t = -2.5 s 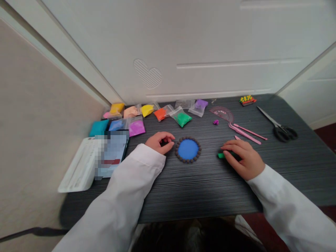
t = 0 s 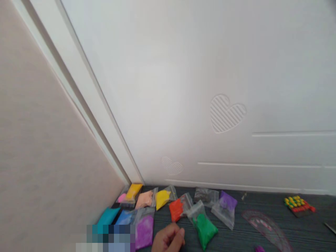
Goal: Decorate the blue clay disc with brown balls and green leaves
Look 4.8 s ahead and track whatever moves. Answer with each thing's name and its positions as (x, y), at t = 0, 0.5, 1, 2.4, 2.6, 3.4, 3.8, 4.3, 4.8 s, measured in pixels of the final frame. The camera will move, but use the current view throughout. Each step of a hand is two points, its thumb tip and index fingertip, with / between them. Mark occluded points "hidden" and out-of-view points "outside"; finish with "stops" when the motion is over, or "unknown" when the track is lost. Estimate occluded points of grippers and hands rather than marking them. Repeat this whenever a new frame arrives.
bag of green clay: (203, 226) (203, 226) (203, 226) (203, 226) (203, 226) (207, 222) (208, 220) (208, 219) (208, 216)

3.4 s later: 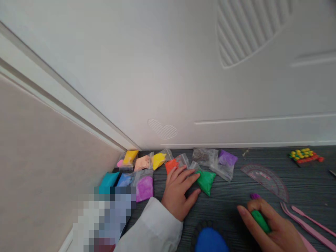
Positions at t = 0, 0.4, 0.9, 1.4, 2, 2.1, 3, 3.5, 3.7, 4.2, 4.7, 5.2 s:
green clay roll: hidden (264, 223) (264, 224) (264, 220) (262, 218) (264, 219) (264, 218) (259, 217) (255, 214) (228, 207) (220, 204) (218, 200)
left hand: (198, 191)/(200, 176) (197, 189)/(199, 176) (196, 187)/(198, 177) (196, 188)/(197, 179) (197, 187)/(197, 179) (197, 187)/(198, 179) (197, 186)/(195, 177) (193, 187)/(191, 178) (194, 195)/(193, 187) (206, 204)/(208, 191) (210, 206)/(211, 196) (209, 206)/(210, 195)

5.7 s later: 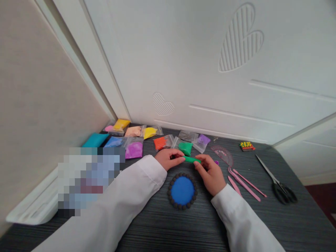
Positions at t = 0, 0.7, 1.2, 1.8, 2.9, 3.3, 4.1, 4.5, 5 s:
green clay roll: (192, 160) (189, 160) (188, 162) (189, 159) (181, 171) (190, 176) (183, 173) (177, 169) (168, 156)
small green clay piece: hidden hidden hidden hidden hidden hidden hidden (202, 171) (218, 167)
left hand: (186, 160)/(185, 158) (185, 164)/(186, 157) (184, 162)/(184, 160) (184, 161)/(183, 157) (182, 165)/(184, 163) (190, 178)/(191, 181) (182, 172)/(182, 172) (185, 172)/(181, 166) (176, 159)/(172, 156)
right hand: (196, 164)/(196, 158) (195, 164)/(194, 159) (194, 164)/(193, 160) (194, 165)/(192, 160) (191, 180)/(189, 174) (193, 184)/(189, 168) (198, 180)/(196, 176) (201, 175)/(194, 166) (220, 163)/(217, 158)

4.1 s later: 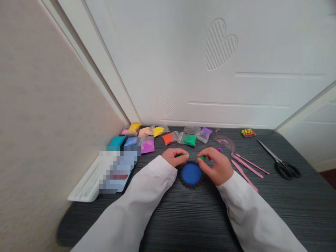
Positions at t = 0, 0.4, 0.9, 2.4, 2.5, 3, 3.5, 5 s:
green clay roll: (188, 157) (183, 154) (175, 146) (176, 153) (176, 153) (179, 150) stops
small green clay piece: hidden (203, 153) (216, 148) (208, 151) (208, 151) (209, 152) (209, 150) (215, 149)
left hand: (188, 157)/(188, 158) (190, 156)/(187, 152) (182, 148)/(179, 146) (132, 156)/(131, 150) (140, 154)/(138, 148) (178, 147)/(179, 144) (175, 147)/(176, 146) (175, 146)/(176, 146)
right hand: (201, 160)/(199, 157) (203, 156)/(196, 150) (217, 144)/(215, 141) (210, 150)/(208, 146) (210, 149)/(208, 146) (209, 153)/(209, 148) (212, 151)/(211, 147) (217, 146)/(214, 142)

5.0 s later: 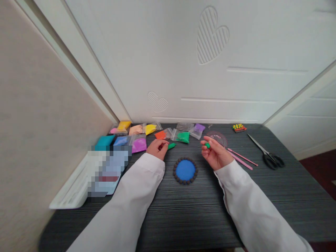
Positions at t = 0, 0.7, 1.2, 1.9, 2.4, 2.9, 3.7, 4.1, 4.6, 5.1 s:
green clay roll: (171, 146) (169, 147) (169, 144) (181, 136) (177, 131) (182, 141) (169, 147) (174, 147) (181, 144) (184, 146)
bag of green clay: (182, 137) (182, 137) (182, 137) (182, 137) (178, 128) stops
small green clay piece: (207, 145) (212, 147) (213, 143) (205, 157) (195, 148) (196, 148) hidden hidden hidden hidden
left hand: (167, 144)/(169, 144) (172, 150)/(172, 143) (171, 146)/(172, 142) (179, 138)/(179, 135) (177, 134)/(177, 131) (184, 144)/(185, 139) (174, 149)/(174, 143) (180, 149)/(178, 141) (185, 147)/(182, 141) (187, 148)/(182, 142)
right hand: (209, 142)/(207, 138) (215, 136)/(210, 144) (214, 138)/(210, 139) (203, 160)/(200, 156) (195, 151)/(191, 146) (198, 151)/(193, 148) (198, 150)/(195, 146) (183, 151)/(183, 142) (186, 150)/(186, 145) (187, 151)/(185, 147)

